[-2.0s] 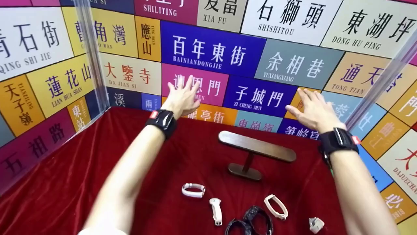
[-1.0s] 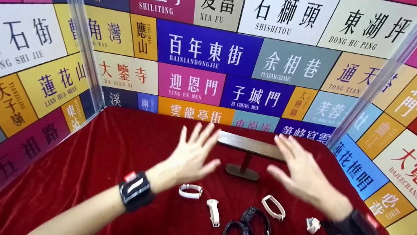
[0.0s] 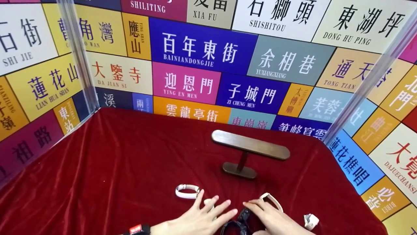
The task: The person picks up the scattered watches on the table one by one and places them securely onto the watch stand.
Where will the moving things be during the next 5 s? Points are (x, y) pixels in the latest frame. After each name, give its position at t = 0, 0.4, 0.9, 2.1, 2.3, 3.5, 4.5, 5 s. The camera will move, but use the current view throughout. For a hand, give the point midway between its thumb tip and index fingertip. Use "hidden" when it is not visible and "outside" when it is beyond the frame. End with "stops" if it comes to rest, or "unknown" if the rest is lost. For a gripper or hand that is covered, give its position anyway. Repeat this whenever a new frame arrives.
black sports watch: (246, 215) (251, 211) (282, 177) (290, 153) (286, 154) (264, 147) (257, 145) (257, 145)
left hand: (233, 221) (234, 215) (238, 176) (229, 134) (229, 134) (229, 134) (228, 135) (227, 175)
right hand: (252, 217) (256, 208) (287, 175) (292, 151) (288, 152) (266, 146) (261, 145) (252, 200)

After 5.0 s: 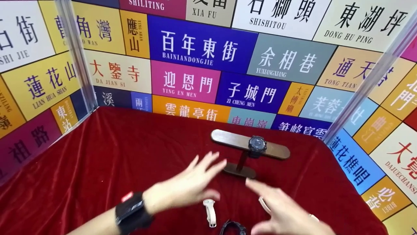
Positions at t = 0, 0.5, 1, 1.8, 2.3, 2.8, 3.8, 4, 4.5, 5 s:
black sports watch: (233, 228) (233, 228) (235, 228) (261, 186) (258, 186) (244, 183) (212, 131) (218, 135) (224, 137) (235, 139)
left hand: (227, 175) (226, 225) (225, 224) (256, 186) (261, 180) (247, 176) (217, 130) (222, 135) (229, 137) (238, 140)
right hand: (252, 200) (242, 224) (239, 227) (266, 182) (263, 182) (250, 177) (280, 148) stops

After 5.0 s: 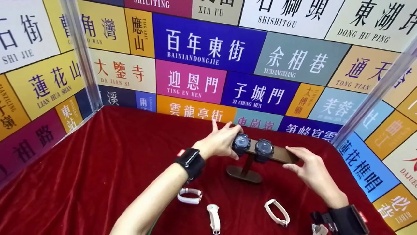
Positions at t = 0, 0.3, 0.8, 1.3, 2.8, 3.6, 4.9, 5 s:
white watch with round rose-gold face: (190, 196) (190, 196) (190, 196) (190, 196) (237, 178) (277, 166) (294, 159) (293, 158)
left hand: (244, 144) (248, 145) (252, 144) (220, 179) (239, 186) (249, 164) (232, 136) (232, 136)
right hand: (288, 154) (289, 154) (289, 154) (295, 155) (257, 179) (280, 165) (297, 155) (295, 154)

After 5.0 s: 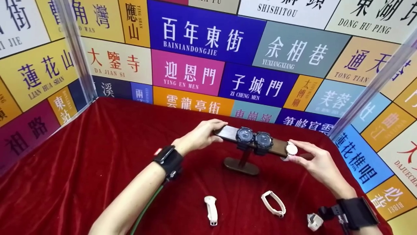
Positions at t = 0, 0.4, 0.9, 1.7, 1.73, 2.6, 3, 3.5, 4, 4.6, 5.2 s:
white watch with round rose-gold face: (291, 150) (282, 148) (278, 146) stops
cream watch with angular face: (211, 210) (211, 210) (211, 210) (211, 210) (211, 210) (220, 202) (237, 182) (240, 190) (254, 183) (308, 152) (294, 151)
left hand: (230, 128) (230, 128) (229, 127) (216, 182) (217, 186) (225, 187) (238, 184) (243, 193) (235, 164) (231, 128) (231, 128)
right hand: (293, 146) (284, 144) (279, 142) (255, 190) (252, 192) (244, 195) (249, 183) (243, 188) (259, 178) (310, 149) (297, 147)

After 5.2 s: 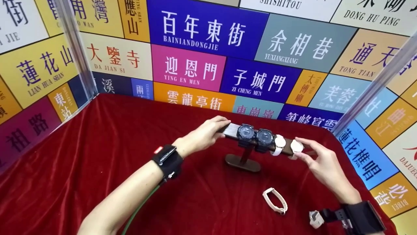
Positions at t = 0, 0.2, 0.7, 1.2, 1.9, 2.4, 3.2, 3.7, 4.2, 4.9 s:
cream watch with angular face: (275, 200) (275, 200) (275, 200) (275, 200) (274, 201) (271, 196) (248, 180) (242, 177) (241, 178) (237, 176)
left hand: (232, 125) (232, 124) (233, 124) (232, 125) (233, 161) (222, 195) (236, 169) (250, 170) (248, 171) (238, 166)
right hand: (299, 144) (298, 143) (295, 143) (292, 143) (276, 188) (269, 187) (248, 170) (247, 172) (247, 175) (250, 171)

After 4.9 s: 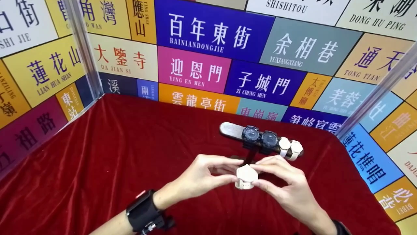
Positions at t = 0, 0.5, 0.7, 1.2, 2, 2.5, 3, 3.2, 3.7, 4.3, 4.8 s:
cream watch with angular face: (246, 176) (244, 162) (245, 159) (244, 160) (241, 155) (237, 150) (227, 145) (219, 139) (219, 126) (223, 127) (229, 129)
left hand: (244, 168) (245, 160) (248, 159) (249, 159) (243, 146) (243, 145) (234, 142) (226, 136) (226, 124) (231, 124) (237, 126)
right hand: (257, 172) (255, 158) (256, 154) (252, 155) (248, 152) (247, 151) (256, 158) (283, 158) (306, 149) (299, 147) (298, 147)

